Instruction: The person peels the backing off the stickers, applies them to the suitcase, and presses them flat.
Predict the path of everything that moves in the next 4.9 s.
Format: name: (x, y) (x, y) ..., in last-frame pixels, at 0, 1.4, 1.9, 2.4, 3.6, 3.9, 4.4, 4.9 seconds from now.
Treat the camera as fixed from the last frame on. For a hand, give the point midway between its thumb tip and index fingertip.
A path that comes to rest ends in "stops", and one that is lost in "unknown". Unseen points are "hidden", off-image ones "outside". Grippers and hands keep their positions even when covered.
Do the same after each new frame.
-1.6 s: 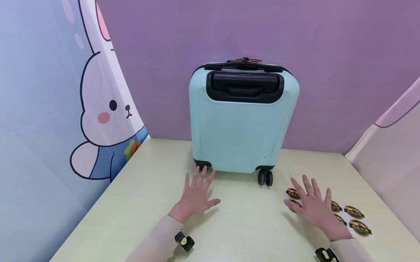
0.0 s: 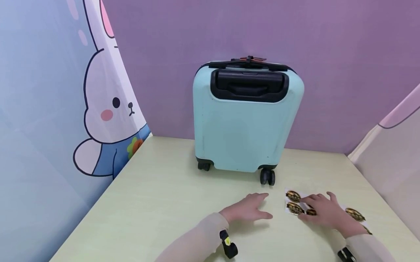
white sheet of black-and-gold stickers: (329, 215) (297, 204) (278, 191) (263, 178) (255, 179) (254, 179) (253, 180) (253, 183)
round black-and-gold sticker: (295, 208) (278, 199) (273, 187) (264, 176) (254, 166) (253, 166) (253, 169) (253, 172)
left hand: (269, 205) (270, 193) (263, 182) (255, 173) (246, 167) stops
right hand: (298, 210) (278, 202) (277, 192) (268, 183) (253, 170) (252, 169) (253, 172) (255, 174)

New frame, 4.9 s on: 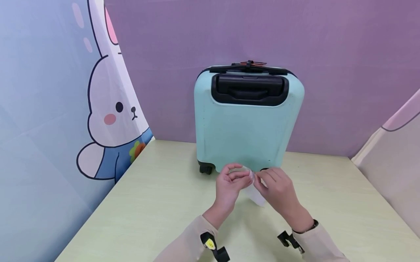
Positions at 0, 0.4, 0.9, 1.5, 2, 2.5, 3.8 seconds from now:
white sheet of black-and-gold stickers: (253, 186) (251, 186) (250, 181) (250, 179) (251, 178) (249, 179) (254, 192)
round black-and-gold sticker: (253, 175) (254, 174) (257, 173) (259, 171) (262, 170) (266, 169) (269, 170)
left hand: (246, 172) (244, 172) (242, 172) (240, 172) (239, 172) (236, 172) (214, 183)
right hand: (256, 177) (258, 176) (262, 173) (266, 170) (270, 168) (275, 168) (278, 169)

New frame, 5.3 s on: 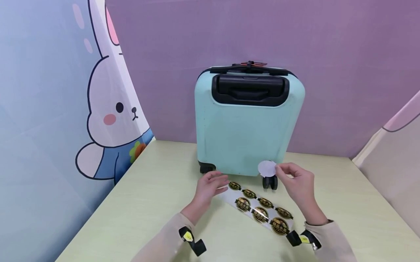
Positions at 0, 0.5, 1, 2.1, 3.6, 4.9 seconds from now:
round black-and-gold sticker: (267, 169) (260, 168) (253, 179) (249, 180) (245, 176) (245, 182)
left hand: (222, 176) (237, 174) (244, 176) (242, 179) (238, 174) (239, 176)
right hand: (276, 169) (267, 170) (258, 178) (255, 191) (257, 169) (251, 181)

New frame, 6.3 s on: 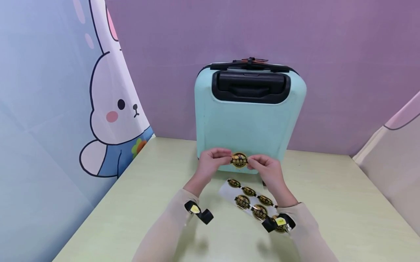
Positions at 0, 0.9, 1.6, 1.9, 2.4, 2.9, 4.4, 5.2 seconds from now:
round black-and-gold sticker: (240, 160) (235, 137) (231, 121) (230, 116) stops
left hand: (230, 156) (226, 132) (222, 118) (221, 115) (220, 115) (220, 115) (219, 114) (216, 111)
right hand: (247, 160) (243, 137) (241, 122) (240, 120) (239, 119) (239, 121) (248, 112) (237, 107)

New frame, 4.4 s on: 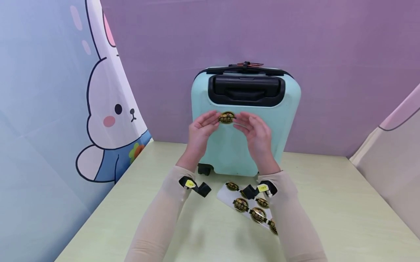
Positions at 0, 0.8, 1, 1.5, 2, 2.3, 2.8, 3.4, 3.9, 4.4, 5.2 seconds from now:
left hand: (215, 118) (212, 115) (211, 115) (210, 118) (203, 122) (203, 129) (202, 141) (206, 153) (212, 164) (213, 173) (217, 187)
right hand: (244, 115) (233, 110) (233, 110) (232, 110) (231, 111) (227, 112) (222, 116) (217, 127) (219, 141) (226, 158) (246, 181)

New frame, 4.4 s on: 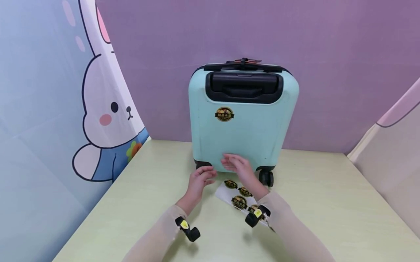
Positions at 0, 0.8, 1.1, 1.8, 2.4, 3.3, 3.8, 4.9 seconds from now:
white sheet of black-and-gold stickers: (252, 205) (252, 205) (252, 205) (252, 205) (256, 206) (261, 203) (257, 202) (249, 196)
left hand: (212, 170) (215, 184) (215, 184) (220, 183) (223, 185) (229, 182) (236, 183) (238, 182)
right hand: (225, 156) (245, 178) (261, 181) (285, 198) (284, 195) (259, 193) (247, 192) (242, 188)

